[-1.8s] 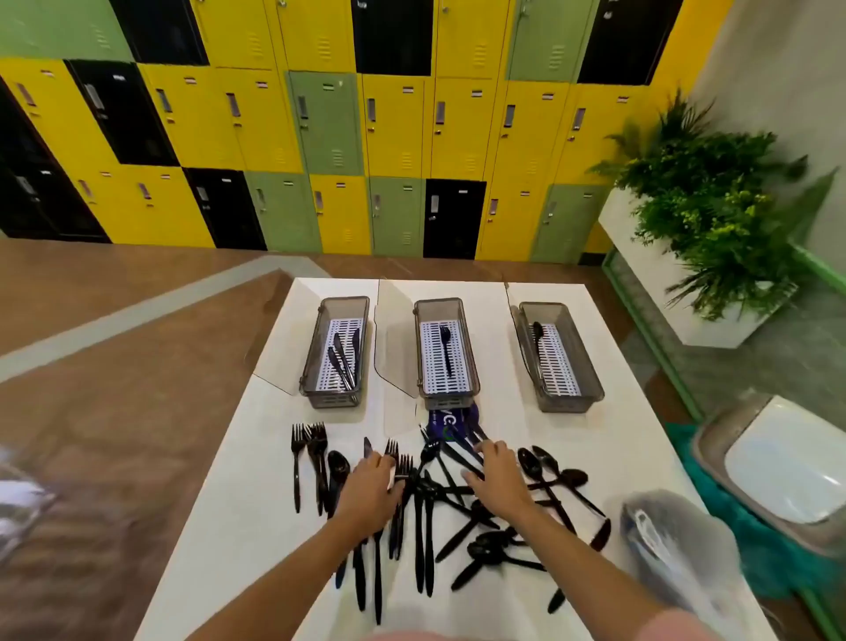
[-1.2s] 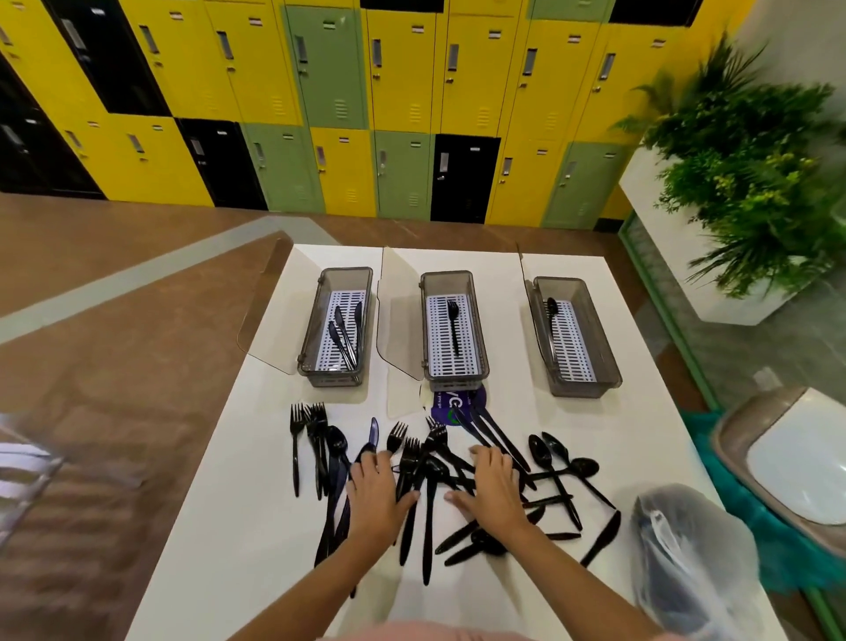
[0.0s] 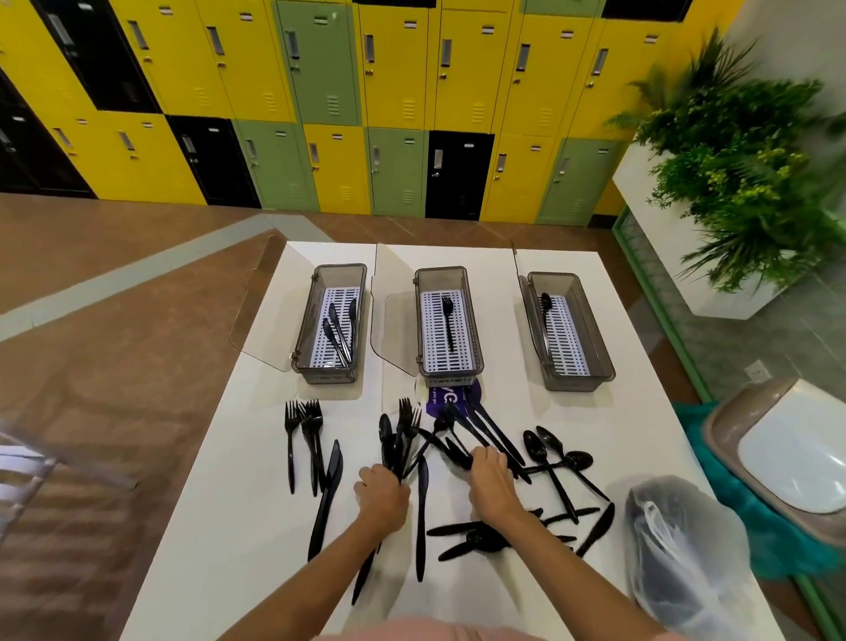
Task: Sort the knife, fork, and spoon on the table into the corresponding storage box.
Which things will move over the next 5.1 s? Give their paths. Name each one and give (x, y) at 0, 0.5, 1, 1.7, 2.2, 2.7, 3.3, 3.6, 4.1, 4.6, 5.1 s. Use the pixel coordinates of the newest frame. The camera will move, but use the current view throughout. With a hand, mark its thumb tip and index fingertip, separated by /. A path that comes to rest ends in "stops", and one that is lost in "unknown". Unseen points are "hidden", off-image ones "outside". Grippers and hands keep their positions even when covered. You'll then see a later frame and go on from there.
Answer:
bunch of mixed black plastic cutlery: (395, 452) (394, 430) (404, 418) (424, 423) (434, 431) (432, 423) (449, 407) (441, 414) (452, 405) (475, 410) (474, 413)
black plastic fork: hidden hidden hidden (399, 394) (401, 383) (385, 361) (375, 449) stops
left hand: (397, 475)/(379, 470) (399, 464)/(389, 476) (422, 441)/(411, 454) (446, 437)/(453, 438) (451, 430)/(465, 436) (449, 403)/(456, 416) (471, 410)/(469, 414) (467, 413)/(463, 421) (477, 414)/(474, 415) (493, 443)/(495, 417) (487, 446)/(488, 426)
right hand: (483, 477)/(473, 455) (472, 459)/(483, 461) (455, 453)/(443, 449) (434, 459)/(428, 447) (430, 470)/(423, 450) (472, 446)/(430, 479) (442, 481)/(416, 494) (446, 484)/(426, 501) (451, 462)/(422, 474) (489, 346)/(446, 385) (504, 327)/(464, 341)

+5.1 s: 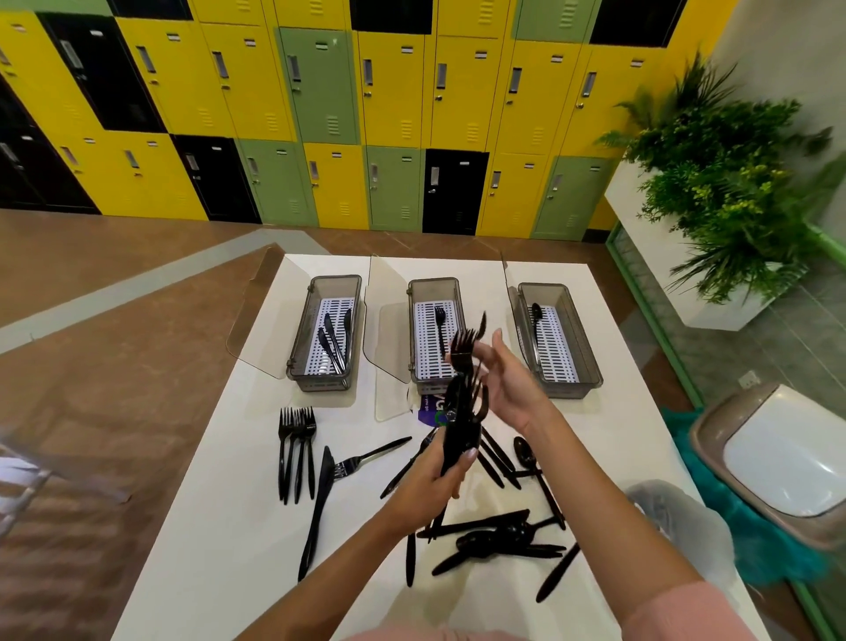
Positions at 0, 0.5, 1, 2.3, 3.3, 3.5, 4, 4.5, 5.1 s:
bunch of mixed black plastic cutlery: (461, 416) (427, 419) (425, 417) (453, 365) (450, 396) (444, 403) (428, 397) (404, 398) (414, 384)
black plastic spoon: hidden (502, 361) (469, 423) (547, 331) stops
small bunch of black plastic forks: hidden hidden hidden hidden (476, 319) (474, 301) (486, 384) (458, 334) (434, 344)
black plastic spoon: hidden hidden hidden hidden hidden hidden (419, 375) (393, 374) (404, 362)
left hand: (474, 448)/(475, 429) (451, 434)/(450, 447) (447, 426)/(453, 423) (467, 378)/(471, 389) (467, 411)/(469, 416) (462, 412)/(465, 419) (447, 399)/(449, 414) (421, 388)/(430, 400) (430, 381)/(441, 383)
right hand: (490, 332)/(453, 347) (501, 359)/(507, 351) (448, 414)/(456, 391) (542, 306)/(538, 308) (438, 316)/(446, 319) (466, 274)/(465, 277) (451, 355)/(458, 358) (460, 299)/(450, 313) (434, 320)/(450, 308)

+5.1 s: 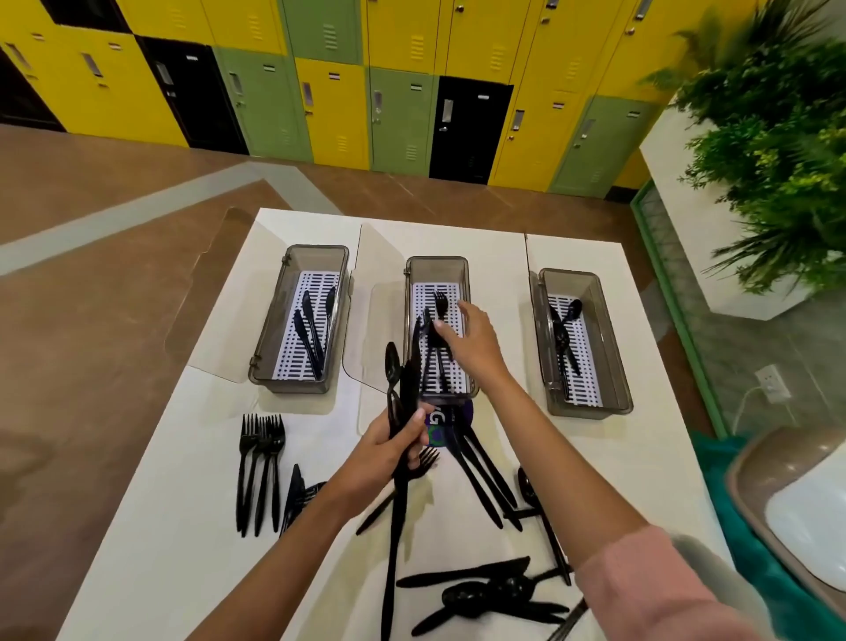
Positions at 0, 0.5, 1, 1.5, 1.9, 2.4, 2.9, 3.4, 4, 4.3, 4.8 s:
bunch of mixed black plastic cutlery: (403, 412) (421, 446) (426, 453) (422, 453) (424, 421) (420, 405) (401, 403) (417, 401) (432, 409) (436, 418) (440, 427)
black plastic fork: hidden hidden hidden hidden (446, 408) (449, 389) (453, 331) hidden hidden hidden hidden
black plastic spoon: (393, 383) (414, 401) hidden hidden hidden hidden hidden (427, 369) (551, 304) (587, 333) (569, 337)
left hand: (423, 412)/(437, 412) (447, 434)/(462, 437) (449, 467)/(453, 461) (445, 462)/(450, 462) (438, 440)/(437, 447) (427, 416)/(429, 438) (404, 414)/(411, 428) (424, 413)/(427, 425) (448, 418)/(455, 420) (446, 419)/(462, 424) (454, 429)/(470, 425)
right hand: (435, 321)/(456, 302) (427, 402)/(439, 398) (451, 416)/(465, 399) (442, 415)/(455, 424) (440, 396)/(450, 387) (461, 369)/(467, 364) (466, 295)/(459, 293) (417, 356)/(435, 346) (577, 264)/(562, 255) (595, 303)/(579, 294) (571, 328)/(562, 330)

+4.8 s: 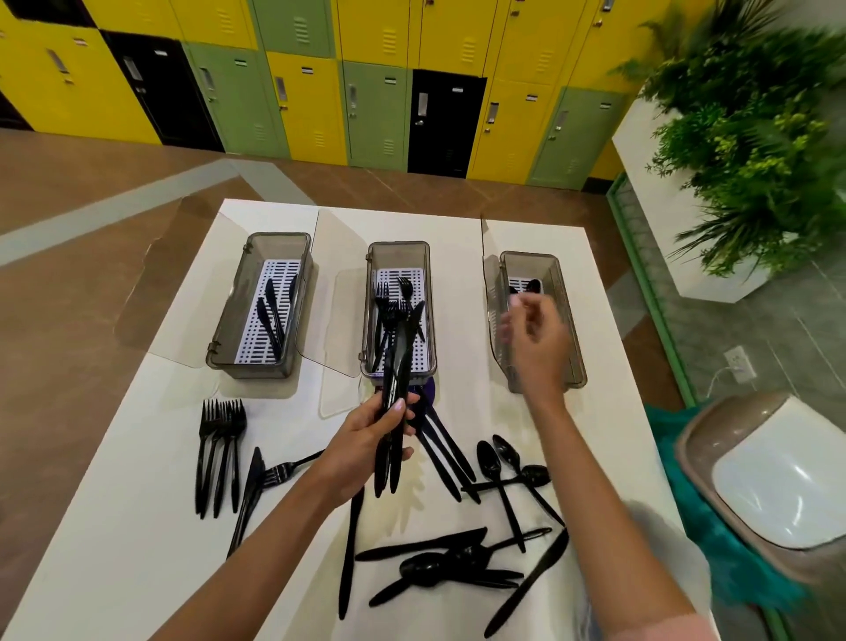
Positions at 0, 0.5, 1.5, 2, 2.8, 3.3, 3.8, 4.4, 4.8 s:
bunch of mixed black plastic cutlery: (394, 403) (399, 430) (279, 429) (244, 310) (258, 317) stops
bunch of black plastic forks: (219, 452) (219, 452) (219, 452) (219, 452) (219, 452) (218, 443) (234, 437) (253, 493) (250, 480)
bunch of black plastic knives: (444, 452) (444, 452) (444, 452) (444, 452) (444, 452) (444, 452) (434, 435) (412, 453) (387, 449)
left hand: (405, 403)/(422, 399) (402, 431)/(421, 432) (266, 429)/(282, 413) (218, 300)/(247, 309) (217, 313)/(231, 289) (244, 449)/(210, 428) (235, 450)/(214, 439) (271, 507)/(241, 500) (237, 494)/(229, 486)
right hand: (516, 301)/(510, 304) (396, 395)/(400, 395) (273, 385)/(287, 378) (242, 279)/(237, 271) (267, 294)/(277, 284) (310, 449)/(298, 448) (416, 453)/(449, 427) (409, 478)/(417, 467) (345, 458)/(381, 464)

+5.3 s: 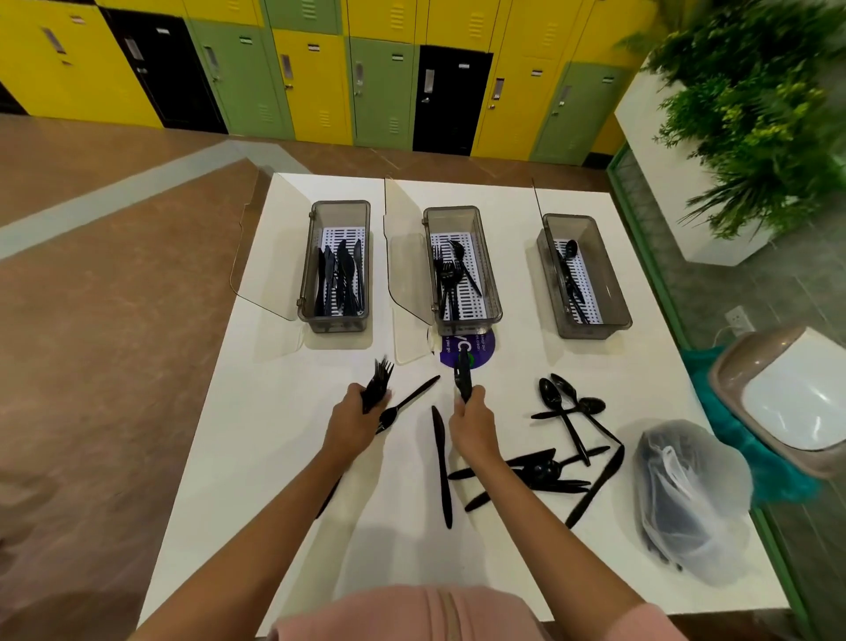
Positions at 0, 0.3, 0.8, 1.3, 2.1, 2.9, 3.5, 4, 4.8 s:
bunch of black plastic forks: (369, 399) (383, 404) (362, 404) (357, 398) (394, 392) (408, 391) (405, 390) (382, 393) (287, 385)
bunch of black plastic knives: (465, 383) (454, 418) (453, 387) (434, 413) (447, 397) (435, 392) (441, 379) (423, 376) (344, 317)
black plastic fork: (408, 399) (413, 395) (394, 407) (387, 375) hidden hidden hidden hidden hidden
black plastic fork: hidden hidden hidden hidden (439, 407) (431, 372) (430, 366) (407, 364) (312, 350)
left hand: (385, 395)/(369, 405) (403, 415)/(385, 403) (399, 427)/(383, 426) (403, 395)/(388, 406) (407, 370)/(414, 388) (447, 409)/(441, 398) (448, 401)/(422, 398) (424, 398)/(396, 398) (330, 375)/(307, 387)
right hand: (461, 397)/(463, 404) (427, 445)/(452, 438) (442, 387)/(448, 388) (412, 410)/(412, 428) (444, 360)/(434, 386) (433, 356)/(425, 363) (445, 358)/(451, 361) (414, 367)/(414, 356) (330, 308)/(337, 303)

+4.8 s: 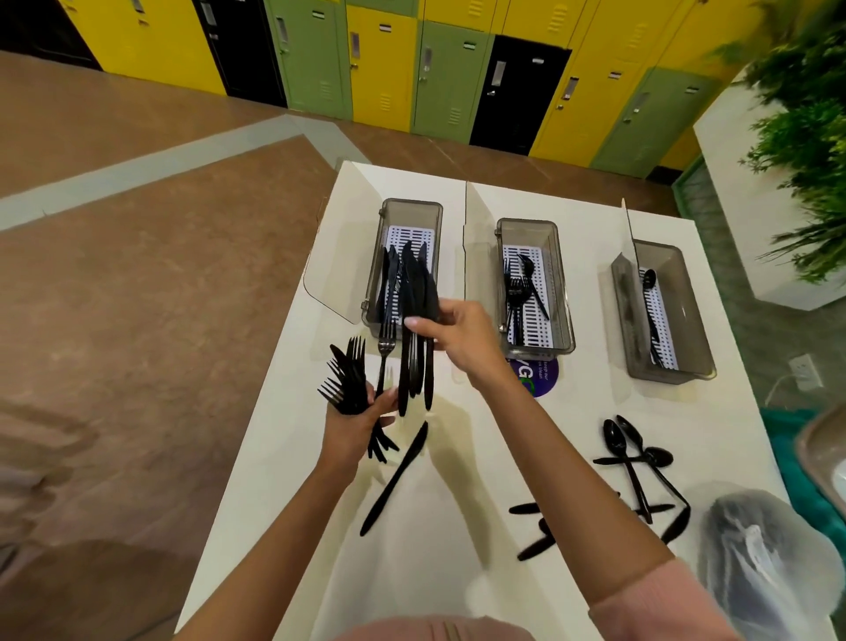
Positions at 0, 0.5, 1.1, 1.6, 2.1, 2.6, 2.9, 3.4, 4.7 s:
bunch of black plastic forks: (357, 400) (351, 382) (385, 409) (442, 443) (481, 457) (502, 448) (491, 430) (487, 389) (528, 367)
bunch of black plastic knives: (418, 333) (400, 271) (404, 284) stops
black plastic fork: (383, 366) (376, 359) (419, 372) (516, 407) (548, 446) (578, 427) (590, 374) (556, 285) hidden
black plastic knife: hidden hidden (385, 400) (450, 430) (493, 441) (516, 437) (503, 421) (491, 387) (514, 359)
left hand: (396, 392)/(373, 403) (388, 373)/(369, 385) (423, 403)/(397, 410) (484, 429)/(468, 442) (522, 431)/(529, 446) (530, 413)/(552, 435) (515, 402)/(533, 416) (504, 388)/(518, 370) (511, 364)/(524, 369)
right hand: (406, 323)/(411, 317) (388, 261)/(403, 258) (413, 345)/(430, 333) (470, 373)/(471, 377) (510, 393)/(513, 403) (561, 377)/(553, 388) (579, 327)/(563, 338) (542, 263)/(549, 256) (534, 335)/(535, 338)

